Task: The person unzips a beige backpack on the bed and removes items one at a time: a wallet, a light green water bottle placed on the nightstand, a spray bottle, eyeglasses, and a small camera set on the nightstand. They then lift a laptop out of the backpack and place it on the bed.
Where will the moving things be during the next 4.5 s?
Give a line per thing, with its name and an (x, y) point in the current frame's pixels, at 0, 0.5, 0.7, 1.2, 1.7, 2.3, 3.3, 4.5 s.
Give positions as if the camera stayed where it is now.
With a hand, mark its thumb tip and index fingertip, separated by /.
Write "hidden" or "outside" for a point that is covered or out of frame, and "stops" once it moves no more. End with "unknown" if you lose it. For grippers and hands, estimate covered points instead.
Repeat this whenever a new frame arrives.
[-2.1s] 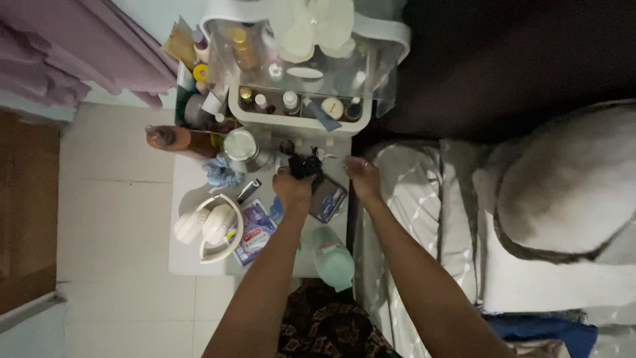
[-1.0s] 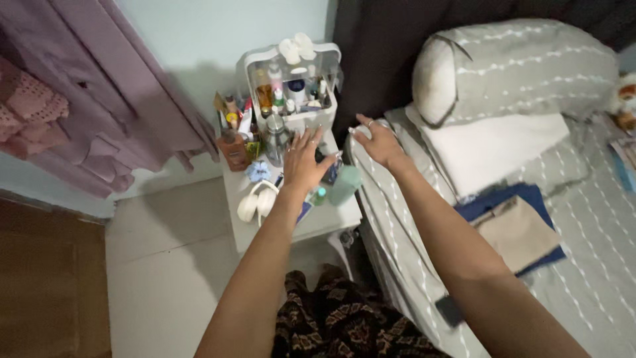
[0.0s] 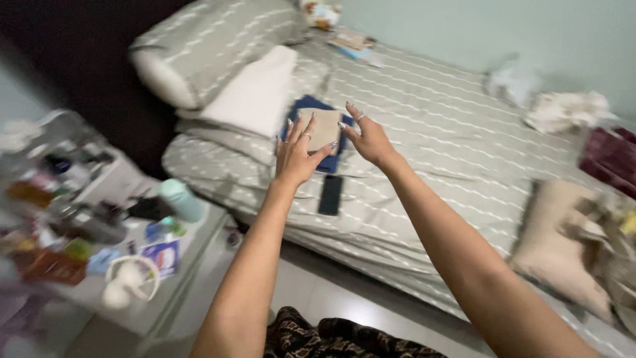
left hand: (334, 147)/(315, 112) (503, 217)/(492, 175) (574, 259)/(571, 214) outside outside outside outside outside
right hand: (338, 124)/(345, 98) (527, 198)/(547, 173) (607, 245)/(633, 223) outside outside outside outside outside

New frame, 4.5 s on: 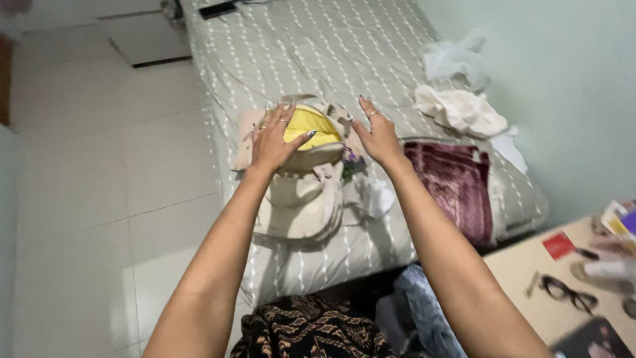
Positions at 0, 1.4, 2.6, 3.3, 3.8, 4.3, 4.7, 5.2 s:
beige backpack with yellow lining: (303, 171) (299, 183) (300, 160) (297, 169) (295, 176) (302, 168) (301, 179) (297, 187)
gray Apple laptop: hidden hidden (301, 115) (301, 115) (294, 133) (291, 139) (287, 145) (285, 143)
left hand: (315, 135)/(296, 99) (307, 167)/(299, 175) (295, 139)/(291, 133) (302, 165)/(298, 157) (300, 179)/(297, 168) (278, 144)/(268, 124) (270, 145)/(266, 133) (269, 136)/(268, 140)
right hand: (352, 119)/(360, 93) (303, 170)/(309, 168) (300, 104)/(296, 107) (303, 131)/(298, 129) (302, 152)/(295, 140) (293, 162)/(288, 147) (299, 166)/(292, 159) (301, 159)/(299, 150)

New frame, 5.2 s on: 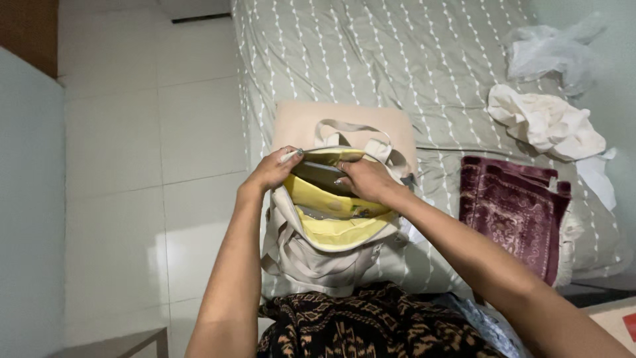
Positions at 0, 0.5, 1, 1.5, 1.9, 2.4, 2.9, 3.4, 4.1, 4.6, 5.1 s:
beige backpack with yellow lining: (331, 219) (334, 221) (336, 219) (341, 207) (338, 198) (338, 199) (336, 192) (342, 166) stops
gray Apple laptop: (324, 176) (332, 175) (348, 155) (358, 126) (364, 104) (372, 92) (409, 61) (460, 59) (426, 122) (288, 193) (103, 267)
left hand: (305, 152)/(304, 152) (304, 135)/(315, 142) (297, 123)/(309, 133) (299, 122)/(294, 108) (310, 139)/(309, 119) (340, 148)/(334, 146) (345, 123)/(335, 136) (357, 100)/(357, 96) (324, 131)/(330, 132) (205, 190)/(212, 184) (51, 265)/(68, 257)
right hand: (340, 182)/(338, 168) (350, 175)/(352, 162) (364, 145)/(362, 134) (372, 114)/(369, 106) (382, 91)/(380, 81) (392, 77)/(392, 66) (454, 35)/(454, 26) (568, 31)/(557, 31) (502, 108)/(491, 109) (379, 165)/(379, 163) (238, 200)/(242, 193)

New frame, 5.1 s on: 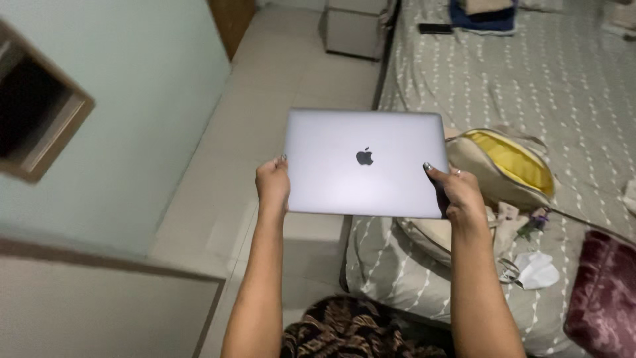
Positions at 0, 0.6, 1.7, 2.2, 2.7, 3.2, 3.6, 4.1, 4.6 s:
gray Apple laptop: (365, 161) (315, 103) outside outside outside (520, 44) (499, 93) (484, 107) (490, 101)
left hand: (285, 160)/(290, 162) (242, 114)/(244, 114) outside outside outside (506, 32)/(494, 37) (490, 83)/(480, 83) (474, 100)/(471, 92) (466, 99)/(482, 88)
right hand: (428, 169)/(430, 167) (376, 104)/(382, 108) (453, 15)/(454, 34) (478, 6)/(481, 30) (519, 27)/(519, 49) (521, 76)/(519, 96) (496, 119)/(493, 139) (477, 133)/(474, 148) (461, 122)/(482, 131)

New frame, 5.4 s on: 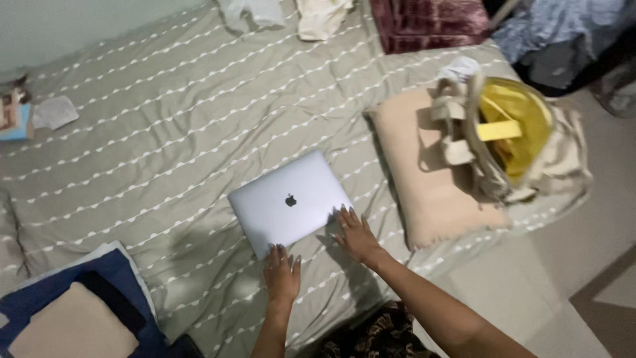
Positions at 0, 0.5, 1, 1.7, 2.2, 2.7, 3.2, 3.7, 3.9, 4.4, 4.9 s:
beige backpack with yellow lining: (512, 139) (512, 139) (512, 139) (515, 141) (515, 142) (508, 140) (505, 139) (509, 138) (503, 140) (541, 71) outside
left hand: (300, 256)/(280, 241) (406, 222)/(385, 181) (531, 175)/(519, 157) (567, 187)/(556, 161) (541, 167)/(527, 156) (530, 166)/(526, 163) (528, 167)/(523, 161) (511, 180)/(487, 179) (491, 177)/(466, 184) (532, 95)/(503, 102) outside
right hand: (335, 236)/(340, 211) (421, 187)/(424, 160) (568, 153)/(562, 135) (546, 129)/(524, 119) (536, 128)/(519, 115) (543, 141)/(525, 140) (533, 138)/(519, 138) (509, 101)/(483, 98) (494, 101)/(477, 105) outside outside

